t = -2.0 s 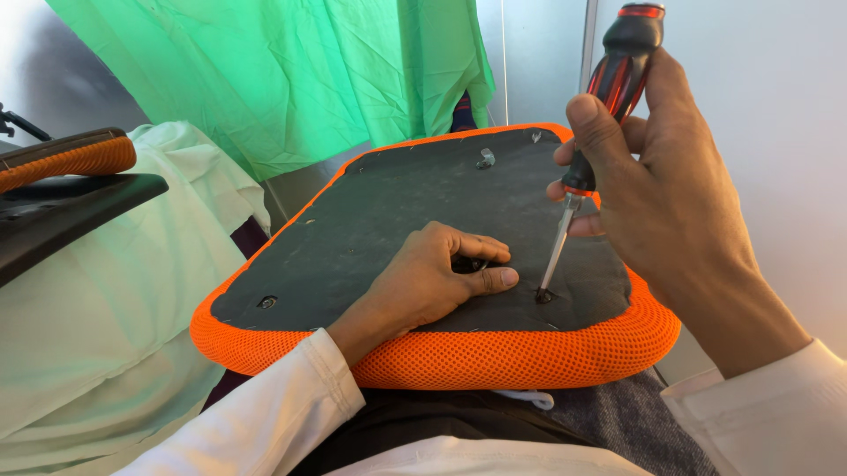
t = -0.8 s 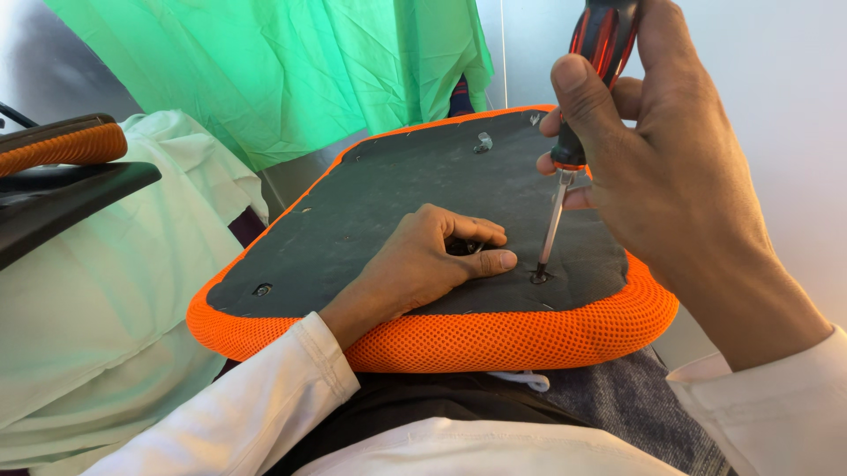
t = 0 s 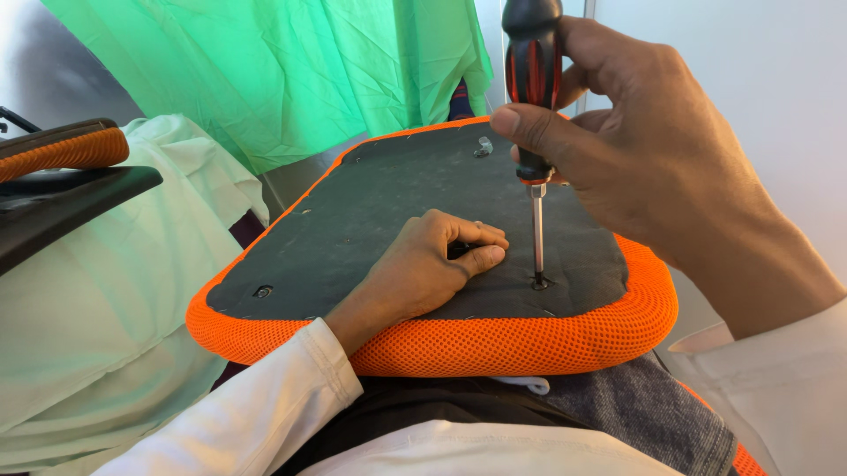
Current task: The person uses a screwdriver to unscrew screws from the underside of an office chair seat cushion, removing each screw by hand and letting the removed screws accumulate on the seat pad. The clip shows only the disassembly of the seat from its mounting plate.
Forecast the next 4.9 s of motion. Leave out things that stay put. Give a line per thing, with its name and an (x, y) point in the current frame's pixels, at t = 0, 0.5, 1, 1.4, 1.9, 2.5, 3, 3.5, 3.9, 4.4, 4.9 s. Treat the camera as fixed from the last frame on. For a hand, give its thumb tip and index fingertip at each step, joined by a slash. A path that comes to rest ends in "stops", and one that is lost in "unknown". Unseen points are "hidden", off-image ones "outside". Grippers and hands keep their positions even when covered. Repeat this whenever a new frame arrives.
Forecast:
red and black screwdriver: (535, 132) (538, 130) (536, 129) (541, 124) (539, 127) (539, 130) (529, 134) (559, 121) (535, 127) (542, 125) (504, 146)
left hand: (503, 255)/(504, 240) (499, 253)/(503, 242) (499, 256)/(505, 248) (499, 255)/(505, 245) (488, 256)/(497, 245) (481, 245)/(479, 217) (487, 247)/(493, 222) (481, 248)/(484, 235) (472, 242)/(481, 230) (501, 240)/(497, 211) (532, 278)/(567, 262)
right hand: (508, 118)/(525, 81) (506, 114)/(531, 26) (480, 83)/(512, 125) (495, 89)/(523, 111) (488, 101)/(512, 96) (490, 107)/(504, 100) (482, 111)/(515, 98) (506, 102)/(519, 81) (476, 116)/(487, 78) (496, 109)/(549, 61) (533, 86)/(502, 63)

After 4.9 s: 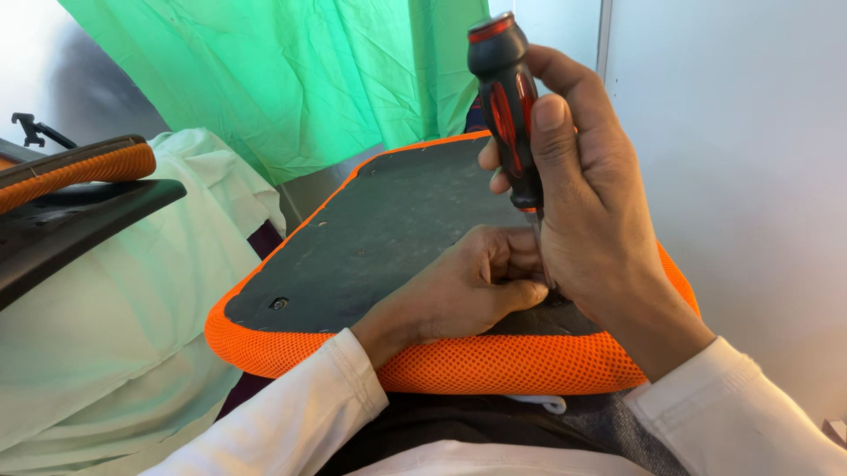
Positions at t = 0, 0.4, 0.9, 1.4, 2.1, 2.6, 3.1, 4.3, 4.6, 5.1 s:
red and black screwdriver: (521, 159) (565, 126) (576, 137) (584, 134) (517, 144) (551, 140) (578, 134) stops
left hand: (548, 289)/(584, 274) (571, 285)/(576, 277) (579, 294)/(566, 271) (571, 281)/(572, 257) (571, 285)/(567, 264) (558, 279)/(578, 245) (567, 289)/(571, 272) (566, 286)/(565, 265) (561, 274)/(584, 252) (566, 278)/(566, 262)
right hand: (553, 101)/(519, 77) (538, 100)/(550, 80) (529, 102)/(601, 10) (555, 79)/(589, 31) (488, 98)/(521, 85) (537, 102)/(556, 56) (585, 134)/outside (545, 147)/(614, 22) (547, 143)/(583, 8) (550, 137)/(569, 69)

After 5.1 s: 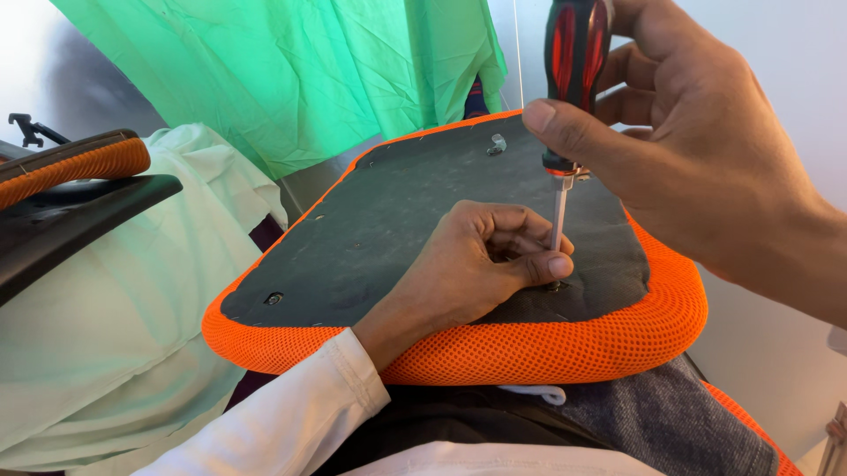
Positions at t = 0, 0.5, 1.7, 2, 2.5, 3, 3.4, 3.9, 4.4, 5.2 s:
red and black screwdriver: (568, 119) (586, 118) (538, 123) (542, 118) (549, 116) (569, 117) (523, 120) (541, 113) (549, 110) (562, 116)
small dark screw: (555, 286) (551, 288) (555, 280) (555, 281) (557, 280) (563, 282) (564, 280) (563, 280) (560, 273) (573, 284)
left hand: (568, 267)/(568, 250) (566, 271)/(562, 252) (564, 262)/(569, 245) (563, 261)/(566, 245) (567, 263)/(562, 251) (571, 263)/(568, 253) (572, 262)/(578, 254) (571, 264)/(584, 240) (557, 230)/(573, 219) (576, 249)/(598, 252)
right hand: (544, 119)/(563, 47) (534, 120)/(560, 55) (513, 149)/(506, 114) (528, 132)/(544, 50) (524, 149)/(540, 81) (519, 169)/(530, 118) (528, 157)/(514, 107) (529, 144)/(544, 63) (547, 121)/(552, 40) (554, 123)/(541, 79)

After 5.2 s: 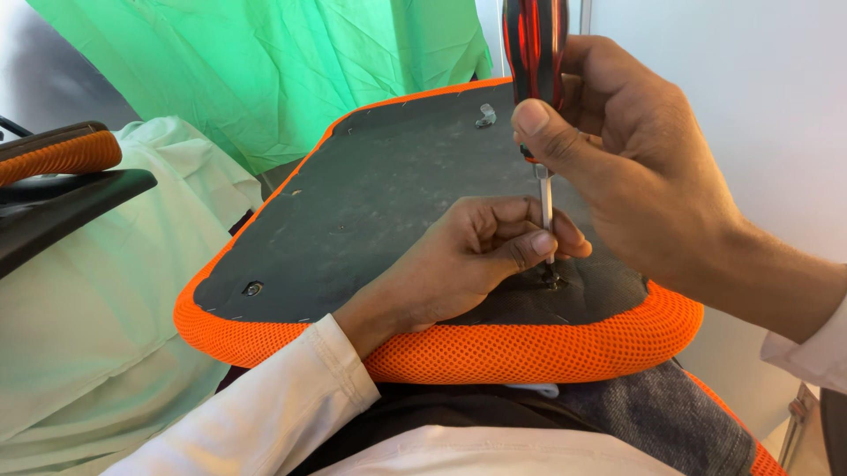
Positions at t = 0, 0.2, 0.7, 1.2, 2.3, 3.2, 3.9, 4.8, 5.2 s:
red and black screwdriver: (539, 108) (541, 113) (547, 111) (570, 108) (545, 117) (562, 110) (562, 113) (559, 105) (552, 105)
small dark screw: (551, 275) (560, 281) (565, 285) (560, 283) stops
left hand: (554, 241)/(576, 244) (564, 249)/(578, 259) (569, 248)/(585, 255) (575, 252)/(577, 244) (552, 239)/(575, 231) (568, 250)/(580, 242) (566, 248)/(565, 239) (572, 252)/(573, 244) (563, 258)/(575, 239)
right hand: (530, 116)/(518, 72) (528, 121)/(520, 78) (540, 119)/(530, 72) (565, 96)/(563, 40) (551, 120)/(539, 36) (532, 128)/(542, 63) (520, 145)/(528, 68) (532, 124)/(533, 64) (557, 107)/(536, 47)

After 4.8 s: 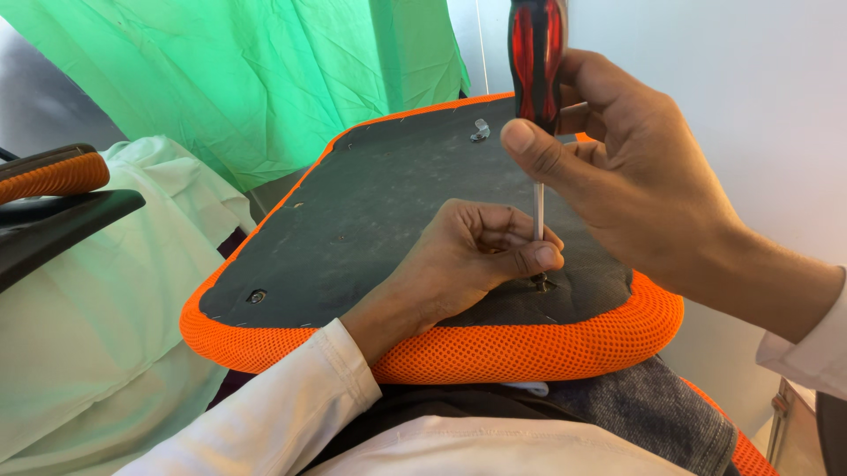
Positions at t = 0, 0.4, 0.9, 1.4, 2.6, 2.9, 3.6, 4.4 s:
red and black screwdriver: (537, 119) (531, 119) (538, 116) (541, 118) (573, 116) (534, 119) (516, 120) (537, 119)
left hand: (557, 254)/(559, 248) (549, 260)/(559, 243) (555, 275)/(564, 253) (559, 273)/(560, 253) (560, 272)/(541, 261) (555, 266)/(564, 258) (548, 258)/(565, 249) (555, 266)/(547, 254)
right hand: (513, 136)/(513, 82) (535, 121)/(515, 67) (520, 146)/(535, 33) (517, 146)/(518, 67) (517, 141)/(526, 72) (510, 157)/(533, 43) (527, 132)/(503, 77) (521, 133)/(508, 89)

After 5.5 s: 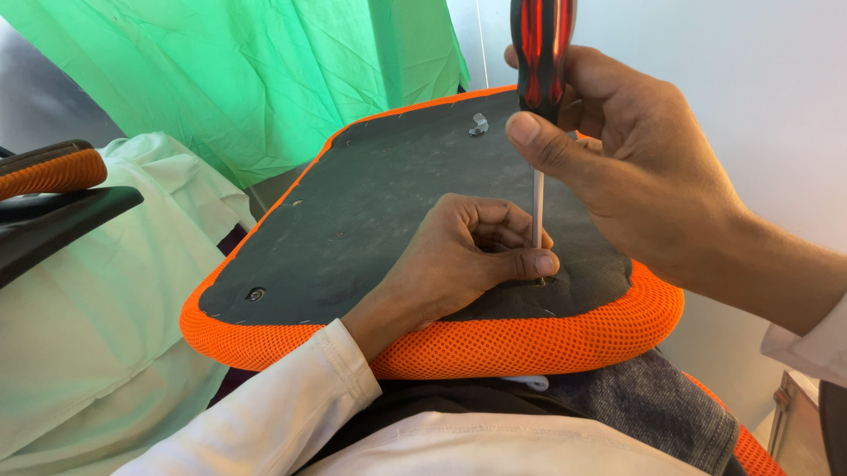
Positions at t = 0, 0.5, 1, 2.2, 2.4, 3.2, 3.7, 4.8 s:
red and black screwdriver: (540, 110) (524, 110) (519, 109) (518, 111) (517, 110) (548, 104) (553, 104) (546, 116)
small dark screw: (541, 279) (541, 278) (539, 274) (539, 276) (539, 276) (524, 250) (507, 235) hidden
left hand: (553, 263)/(550, 249) (555, 261)/(551, 254) (553, 252)/(556, 247) (551, 257)/(555, 244) (551, 258)/(555, 244) (541, 267)/(550, 220) (510, 247)/(524, 209) (286, 212)/(291, 200)
right hand: (516, 127)/(506, 86) (510, 137)/(511, 67) (521, 127)/(504, 66) (525, 127)/(504, 65) (510, 138)/(505, 74) (516, 133)/(518, 57) (518, 142)/(525, 74) (522, 140)/(515, 96)

